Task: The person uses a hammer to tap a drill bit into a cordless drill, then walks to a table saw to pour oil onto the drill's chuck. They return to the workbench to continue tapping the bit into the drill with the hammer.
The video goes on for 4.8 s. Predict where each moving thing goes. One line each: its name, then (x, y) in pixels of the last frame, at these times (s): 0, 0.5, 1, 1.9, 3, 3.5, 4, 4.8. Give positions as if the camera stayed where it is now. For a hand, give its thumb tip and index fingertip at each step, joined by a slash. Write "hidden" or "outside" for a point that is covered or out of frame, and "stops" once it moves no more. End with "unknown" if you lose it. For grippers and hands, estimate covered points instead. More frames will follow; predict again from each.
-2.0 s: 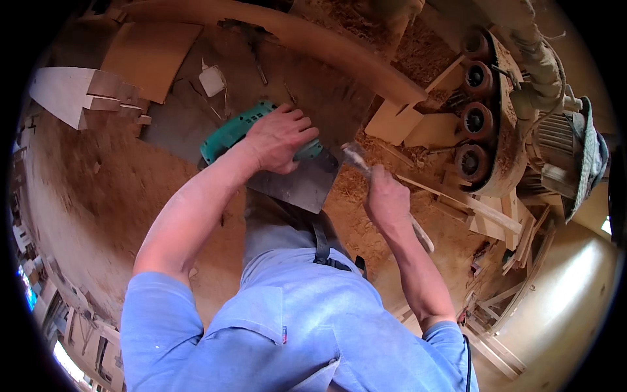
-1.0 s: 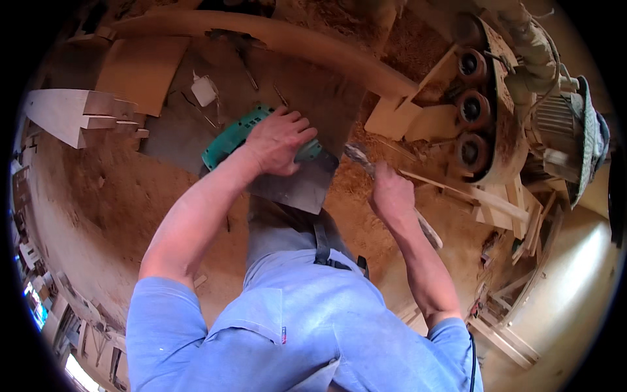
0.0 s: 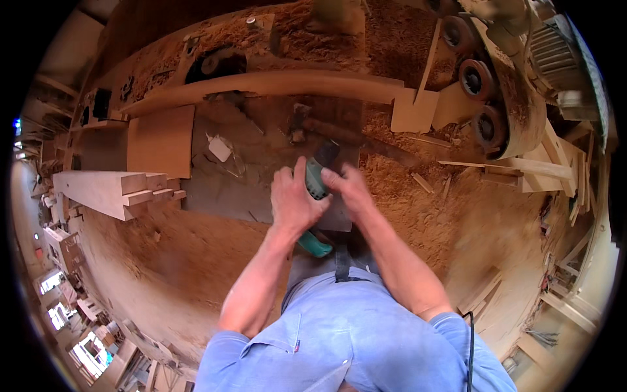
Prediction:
teal electric drill: (312, 196) (327, 255) (312, 292) (338, 259) (246, 297) (264, 282) (283, 260) (269, 201)
left hand: (322, 195)/(304, 161) (313, 227)/(312, 176) (327, 312)/(332, 266) (334, 227)/(339, 223) (208, 371)/(226, 343) (179, 290)/(249, 276) (295, 298)/(281, 197) (277, 214)/(277, 195)
right hand: (326, 168)/(327, 164) (326, 235)/(314, 228) (300, 301)/(285, 269) (317, 247)/(327, 245) (238, 300)/(242, 289) (260, 270)/(267, 260) (271, 254)/(272, 239) (370, 156)/(370, 132)

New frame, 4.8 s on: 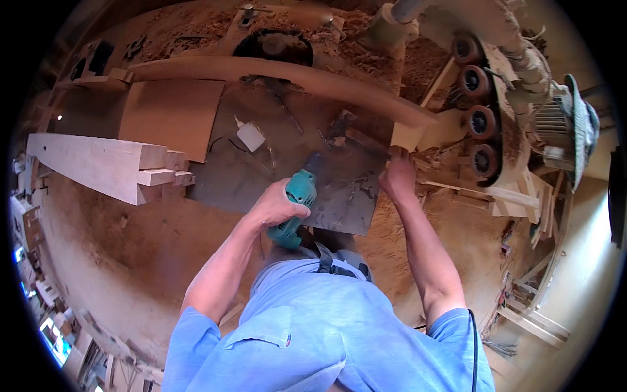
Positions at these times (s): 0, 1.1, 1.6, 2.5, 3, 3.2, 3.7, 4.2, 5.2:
teal electric drill: (297, 199) (320, 199) (321, 198) (321, 197) (319, 193) (320, 190) (320, 192) (317, 194) (317, 198)
wooden-handled hammer: (382, 149) (398, 227) (394, 218) (386, 233) (388, 218) (389, 200) (368, 185) stops
left hand: (307, 213)/(304, 194) (348, 205)/(351, 170) (347, 201)/(344, 164) (344, 196)/(339, 160) (342, 192)/(346, 156) (343, 189)/(343, 150) (343, 191)/(338, 153) (349, 190)/(341, 151) (349, 194)/(344, 152)
right hand: (389, 169)/(392, 148) (386, 224)/(392, 208) (384, 222)/(389, 209) (379, 229)/(385, 219) (379, 218)/(386, 207) (377, 188)/(380, 184) (358, 183)/(361, 166) (350, 179)/(352, 176) (354, 185)/(354, 184)

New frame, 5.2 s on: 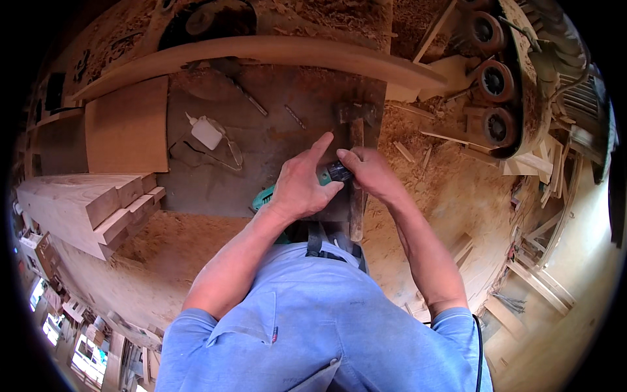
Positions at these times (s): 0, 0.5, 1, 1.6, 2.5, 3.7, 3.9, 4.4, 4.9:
teal electric drill: (299, 189) (299, 189) (300, 190) (301, 190) (298, 189) (387, 332) (402, 345) (457, 326) (498, 311)
left hand: (336, 183)/(324, 131) (335, 185)/(325, 131) (336, 187)/(325, 132) (335, 187)/(325, 134) (336, 191)/(326, 138) (380, 329)/(393, 320) (397, 341)/(407, 334) (452, 322)/(458, 319) (491, 309)/(495, 306)
right hand: (343, 167)/(343, 163) (345, 165)/(343, 168) (344, 172)/(343, 164) (342, 178)/(341, 165) (339, 182)/(339, 163) (398, 340)/(400, 333) (412, 353)/(413, 348) (461, 330)/(465, 329) (501, 316)/(499, 315)

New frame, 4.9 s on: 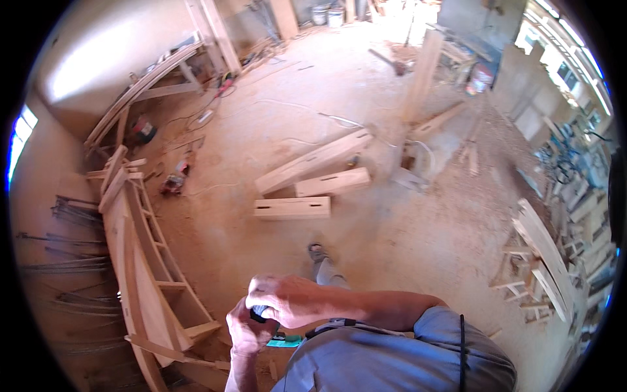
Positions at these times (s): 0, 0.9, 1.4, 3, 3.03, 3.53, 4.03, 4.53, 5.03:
teal electric drill: (263, 325) (141, 172) (119, 154) (225, 26) (228, 25) (266, 5) outside outside outside
left hand: (276, 312)/(263, 305) (157, 164)/(153, 156) (131, 147)/(130, 142) (230, 14)/(228, 17) (233, 13)/(231, 16) outside outside outside outside
right hand: (257, 317)/(259, 308) (150, 151)/(143, 145) (124, 138)/(123, 133) (223, 37)/(225, 41) (225, 35)/(228, 39) (263, 17)/(262, 18) (298, 4)/(294, 5) outside outside

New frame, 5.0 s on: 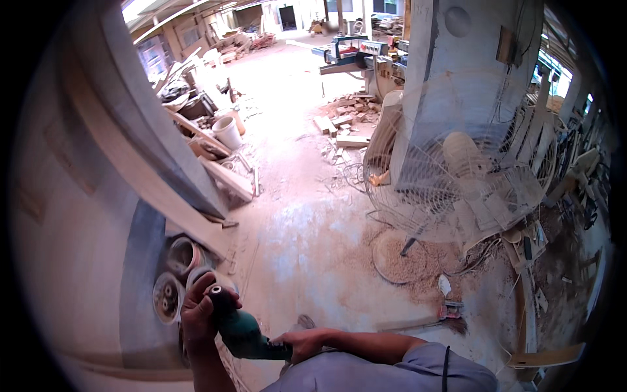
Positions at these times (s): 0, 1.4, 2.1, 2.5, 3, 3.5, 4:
teal electric drill: (239, 331) (272, 86) (321, 62) (348, 59) (387, 57) (417, 59) (436, 57)
left hand: (215, 301)/(209, 270) (276, 68)/(275, 68) (329, 48)/(332, 52) (359, 50)/(361, 54) (396, 51)/(398, 54) (416, 55)/(417, 61) (433, 53)/(437, 59)
right hand: (292, 359)/(275, 353) (278, 111)/(273, 112) (317, 76)/(316, 78) (344, 69)/(344, 70) (379, 62)/(379, 63) (411, 60)/(410, 61) (434, 60)/(433, 61)

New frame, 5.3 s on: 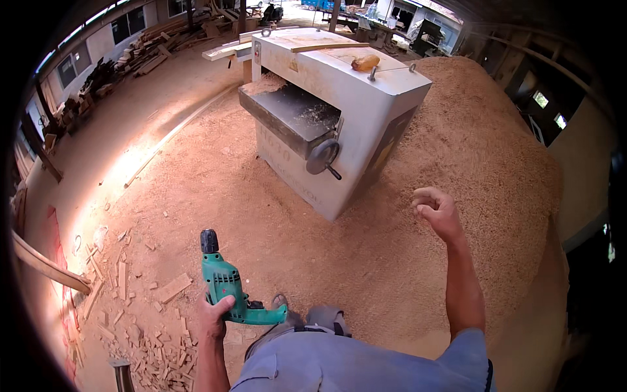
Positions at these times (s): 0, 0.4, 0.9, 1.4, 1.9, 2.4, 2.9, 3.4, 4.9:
teal electric drill: (224, 284) (290, 167) (337, 112) (346, 97) (345, 93) (345, 92) (344, 93) (342, 90) (332, 78)
plastic bottle of amber oil: (365, 63) (365, 63) (362, 69) (384, 40) (375, 46) (373, 44) (371, 41) (377, 43) (379, 42)
left hand: (233, 302)/(228, 286) (298, 177)/(286, 171) (343, 114)/(334, 116) (351, 95)/(346, 101) (350, 91)/(346, 97) (350, 91)/(345, 95) (351, 92)/(346, 96) (348, 90)/(340, 92) (322, 86)/(330, 71)
right hand: (421, 210)/(415, 197) (391, 86)/(381, 76) (370, 70)/(359, 61) (385, 44)/(386, 35) (379, 52)/(379, 41) (372, 53)/(373, 44) (371, 48)/(372, 40) stops

